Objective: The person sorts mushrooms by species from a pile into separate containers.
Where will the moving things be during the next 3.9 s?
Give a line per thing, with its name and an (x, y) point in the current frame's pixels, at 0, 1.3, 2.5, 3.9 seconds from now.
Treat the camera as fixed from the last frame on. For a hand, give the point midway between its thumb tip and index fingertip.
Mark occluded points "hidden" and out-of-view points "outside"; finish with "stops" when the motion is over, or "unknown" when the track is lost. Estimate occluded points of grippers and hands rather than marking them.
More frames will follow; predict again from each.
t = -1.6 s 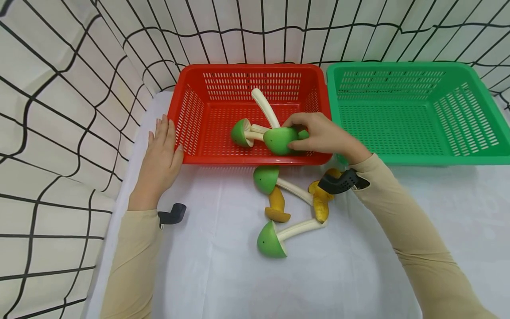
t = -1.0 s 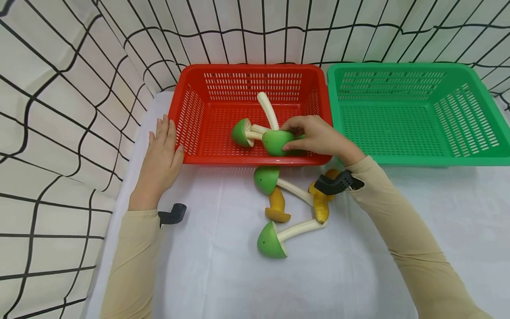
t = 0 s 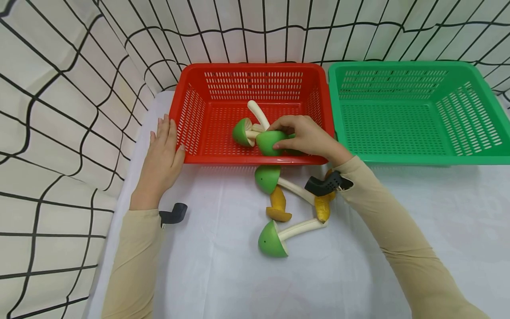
right hand: (261, 140) (288, 151) (305, 198) (309, 215)

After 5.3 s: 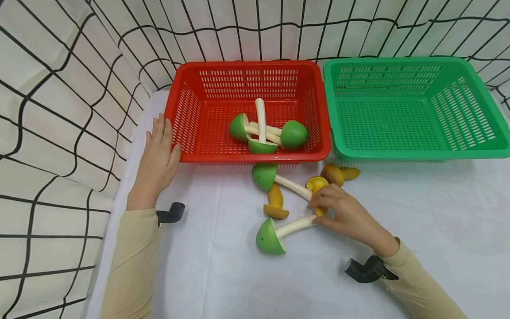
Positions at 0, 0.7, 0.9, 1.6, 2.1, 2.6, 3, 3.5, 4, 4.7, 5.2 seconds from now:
green-capped mushroom with white stem: (281, 232) (283, 236) (283, 235) (283, 210) (294, 199) (301, 199) (301, 198) (301, 191) (301, 188) (298, 184) (294, 179)
small yellow mushroom: (319, 194) (315, 188) (314, 188) (316, 187) (317, 188) (322, 190) (328, 200) stops
right hand: (301, 216) (290, 229) (290, 227) (295, 213) (304, 204) (313, 204) (313, 203) (311, 197) (313, 193) (311, 188) (309, 183)

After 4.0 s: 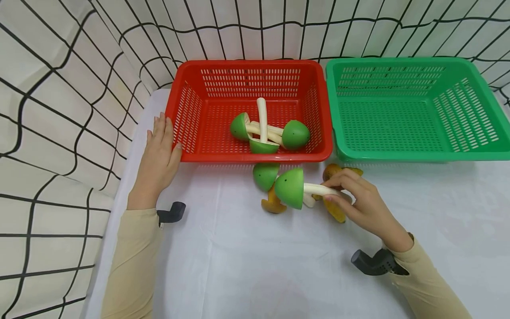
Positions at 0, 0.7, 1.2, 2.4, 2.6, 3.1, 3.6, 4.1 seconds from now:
green-capped mushroom with white stem: (303, 189) (299, 185) (296, 179) (274, 153) (272, 149) (266, 141) (261, 133) (260, 126)
right hand: (314, 194) (313, 189) (310, 184) (290, 157) (288, 153) (282, 145) (277, 138) (273, 130)

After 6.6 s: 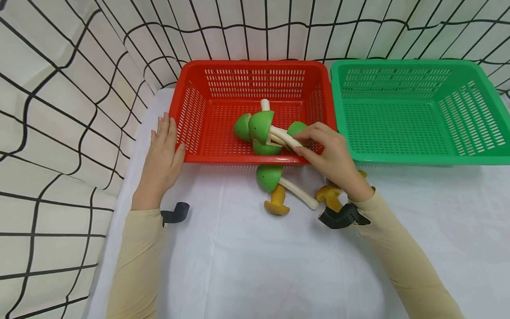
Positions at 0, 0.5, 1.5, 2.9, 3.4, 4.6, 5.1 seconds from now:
right hand: (284, 146) (293, 165) (293, 191) (288, 193) stops

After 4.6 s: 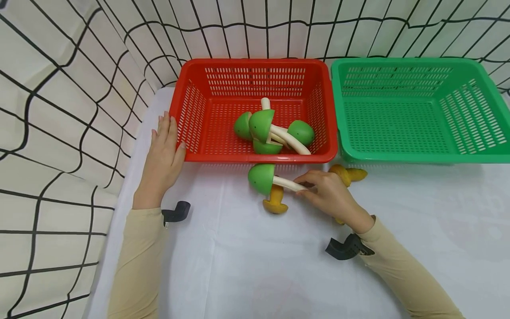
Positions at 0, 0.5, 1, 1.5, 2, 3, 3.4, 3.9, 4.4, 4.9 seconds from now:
green-capped mushroom with white stem: (274, 181) (271, 183) (271, 182) (278, 164) (277, 152) (277, 126) (273, 118) (269, 113) (269, 104) (275, 98)
right hand: (286, 189) (285, 191) (285, 189) (291, 176) (290, 163) (288, 141) (284, 132) (280, 127) (281, 119) (287, 114)

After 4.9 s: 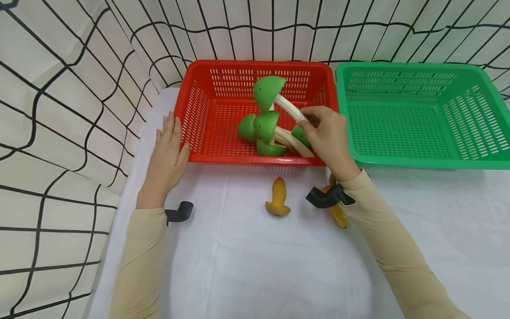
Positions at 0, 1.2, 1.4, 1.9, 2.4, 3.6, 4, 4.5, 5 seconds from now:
green-capped mushroom with white stem: (279, 100) (299, 113) stops
small yellow-brown mushroom: (278, 199) (278, 199) (278, 199) (278, 199) (278, 199) (279, 199) (283, 200) (302, 198) (312, 196)
left hand: (174, 130) (175, 130) (175, 130) (174, 129) (172, 129) (269, 211) (274, 210) (289, 208) (299, 207)
right hand: (290, 116) (343, 132) (386, 132) (474, 121) (472, 121) (475, 121) (476, 122) (474, 121) (480, 121)

